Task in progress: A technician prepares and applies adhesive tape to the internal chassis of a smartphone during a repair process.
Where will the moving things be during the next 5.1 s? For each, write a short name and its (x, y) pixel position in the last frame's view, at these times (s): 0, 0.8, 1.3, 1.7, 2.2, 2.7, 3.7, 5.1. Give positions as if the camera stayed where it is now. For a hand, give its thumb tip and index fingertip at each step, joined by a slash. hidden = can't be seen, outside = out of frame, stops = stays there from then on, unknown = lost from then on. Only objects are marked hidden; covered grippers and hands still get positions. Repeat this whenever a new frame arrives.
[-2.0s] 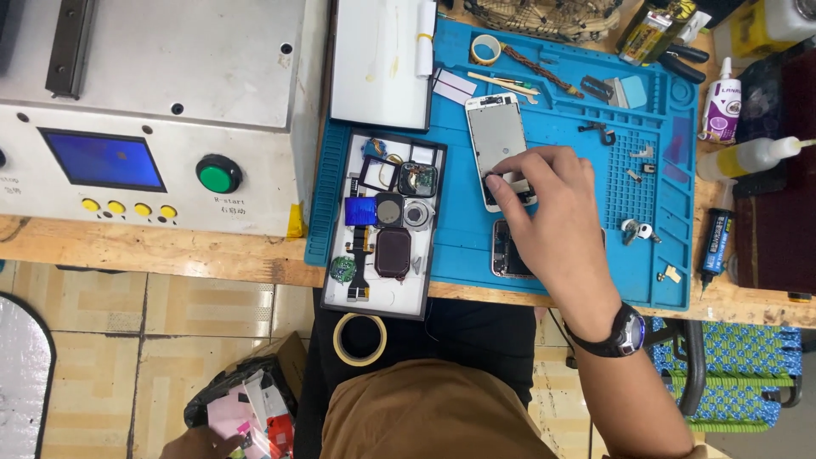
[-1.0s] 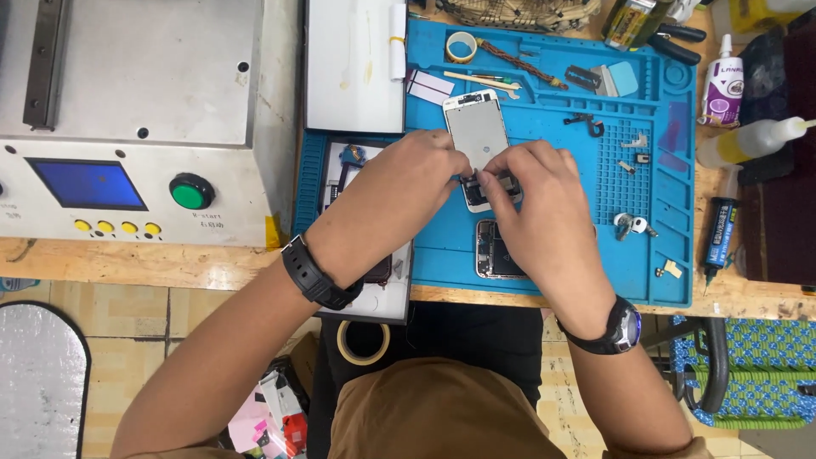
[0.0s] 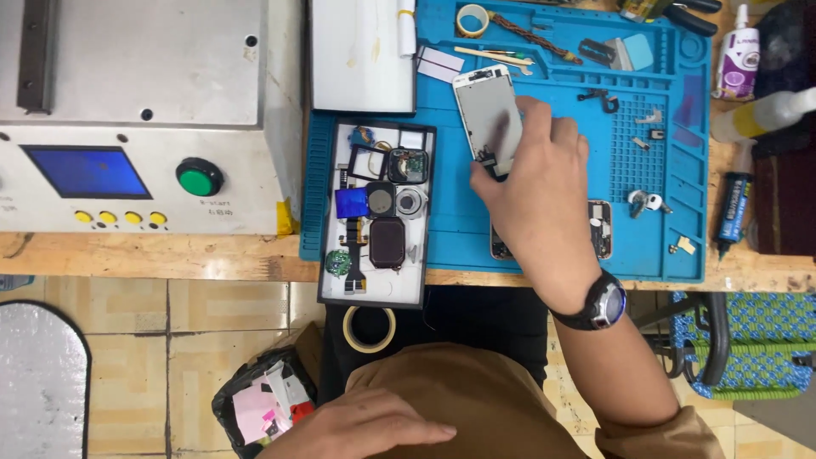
white phone screen assembly: (491, 124) (565, 316) (565, 306) (565, 317) (590, 239) (558, 234) (548, 224) (523, 140)
pink adhesive strip sheet: (440, 64) (479, 307) (483, 311) (476, 317) (453, 335) (473, 380) (492, 421) (494, 360)
left hand: outside/(450, 429) (610, 386)/(574, 295) (595, 385)/(585, 330) (496, 323)/(523, 300) (469, 335)/(469, 293) (494, 377)/(494, 349) (501, 425)/(523, 400) (502, 360)/(500, 345)
right hand: (477, 168)/(515, 107) (588, 370)/(599, 301) (581, 357)/(595, 280) (578, 370)/(612, 293) (624, 302)/(616, 220) (596, 280)/(569, 212) (576, 271)/(552, 214) (543, 357)/(515, 335)

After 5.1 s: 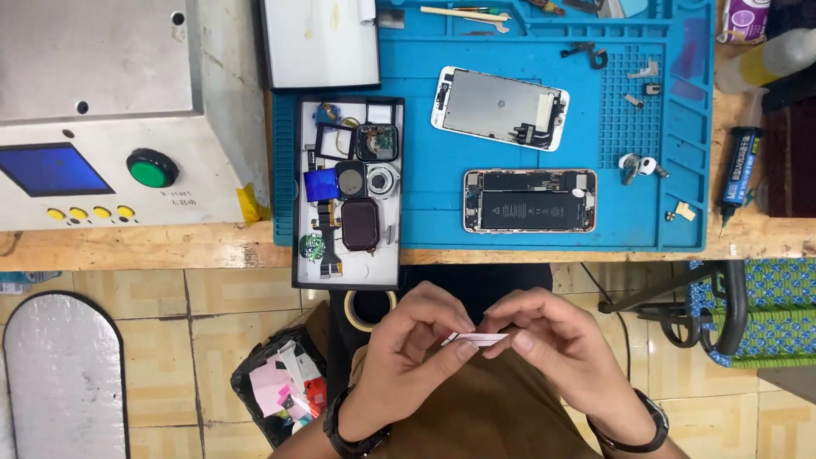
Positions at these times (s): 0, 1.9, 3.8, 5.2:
white phone screen assembly: (500, 108) (500, 108) (500, 108) outside
right hand: (515, 338)/(490, 315) (601, 202)/(569, 181) outside unknown

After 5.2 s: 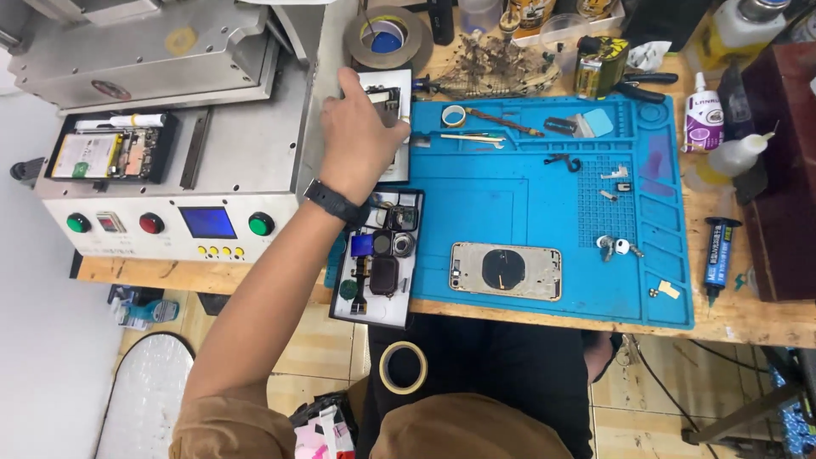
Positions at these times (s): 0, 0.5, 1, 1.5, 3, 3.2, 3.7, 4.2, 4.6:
white phone screen assembly: (380, 112) (386, 136) stops
orange-handled craft knife: hidden hidden (621, 359) (588, 339) (567, 309) stops
left hand: (402, 128)/(359, 83) (442, 164)/(428, 126) (541, 290)/(541, 234) (533, 281)/(520, 234) (533, 289)/(506, 234) (533, 284)/(505, 231) (532, 279)/(503, 229) stops

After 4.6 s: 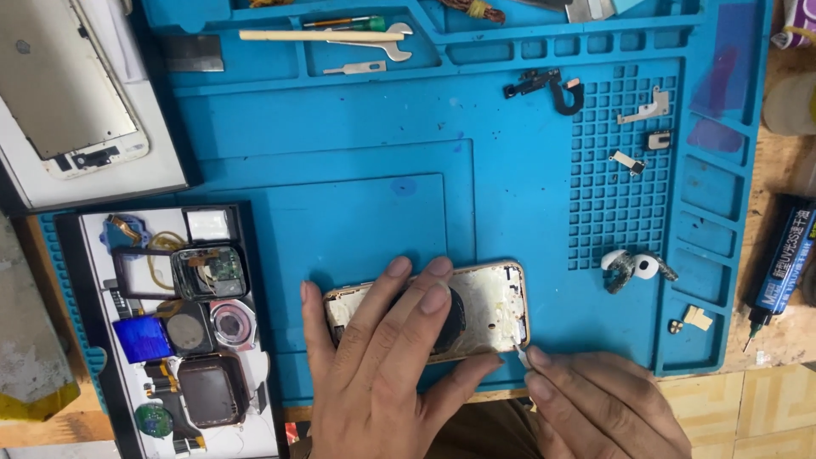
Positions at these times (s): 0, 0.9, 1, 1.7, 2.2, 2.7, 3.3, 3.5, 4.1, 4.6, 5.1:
orange-handled craft knife: (564, 399) (564, 391) (566, 399) (552, 378) (549, 380) (552, 381) (558, 381) (556, 397) (626, 444) (570, 422) (536, 425)
left hand: (500, 355)/(442, 292) (495, 353)/(442, 285) (496, 353)/(440, 287) (492, 350)/(439, 288) (492, 351)/(436, 288) (496, 354)/(439, 291) (499, 355)/(439, 291) (499, 361)/(449, 292) (518, 311)/(512, 312) (388, 458)/outside (444, 380)/(400, 424)
right hand: (537, 402)/(527, 375) (529, 399)/(530, 364) (532, 397)/(529, 364) (523, 387)/(517, 347) (513, 387)/(512, 345) (514, 386)/(517, 344) (511, 378)/(517, 337) (521, 377)/(523, 339) (586, 417)/(578, 379) (526, 432)/(513, 396) (503, 426)/(487, 392)

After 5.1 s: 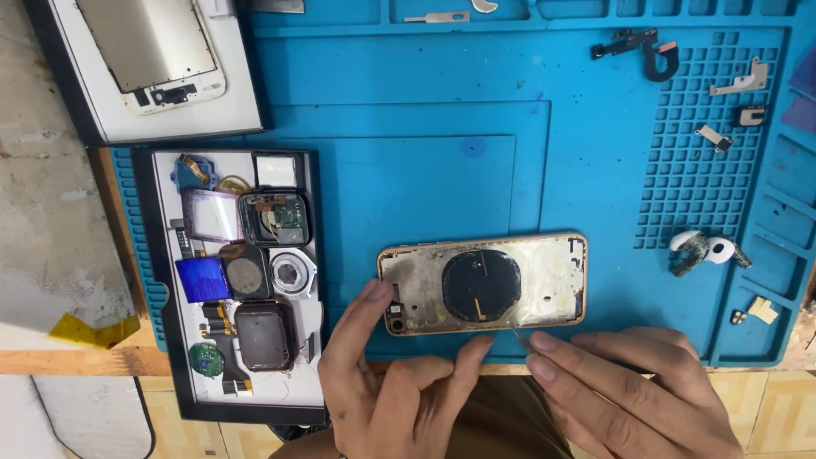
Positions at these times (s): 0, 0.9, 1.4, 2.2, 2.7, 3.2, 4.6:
orange-handled craft knife: (580, 393) (578, 387) (511, 391) (475, 389) (466, 378) (460, 377) (467, 379)
left hand: (487, 342)/(442, 379) (482, 343)/(442, 376) (449, 371)/(409, 414) (422, 375)/(399, 409) (428, 367)/(409, 399) (420, 372)/(403, 403) (421, 358)/(407, 399)
right hand: (544, 392)/(532, 357) (544, 386)/(528, 356) (472, 390)/(457, 366) (432, 408)/(424, 369) (432, 399)/(419, 361) (423, 397)/(410, 360) (435, 382)/(428, 344)

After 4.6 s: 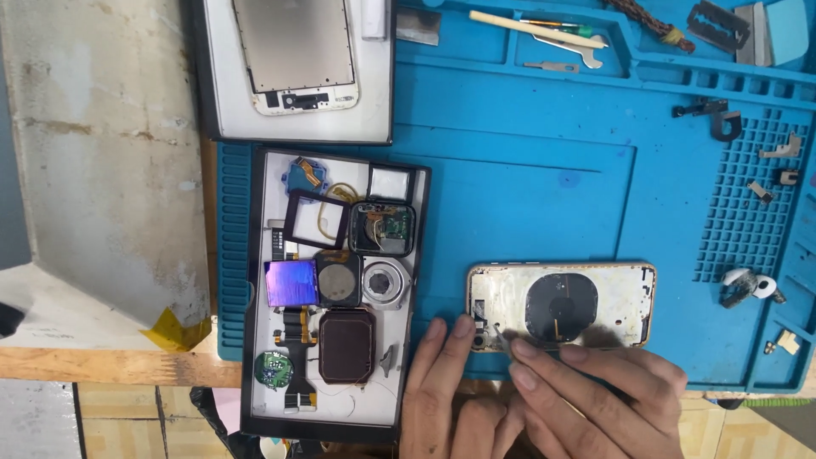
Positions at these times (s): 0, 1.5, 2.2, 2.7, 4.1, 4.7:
orange-handled craft knife: (564, 399) (586, 411) (584, 420) (583, 425) (585, 439) (591, 449)
left hand: (527, 376)/(506, 418) (544, 391)/(502, 426) (546, 395)/(500, 427) (545, 398)/(496, 426) (546, 412)/(497, 427) (544, 416)/(496, 427)
right hand: (527, 402)/(519, 364) (547, 417)/(541, 380) (543, 410)/(541, 374) (544, 411)/(542, 378) stops

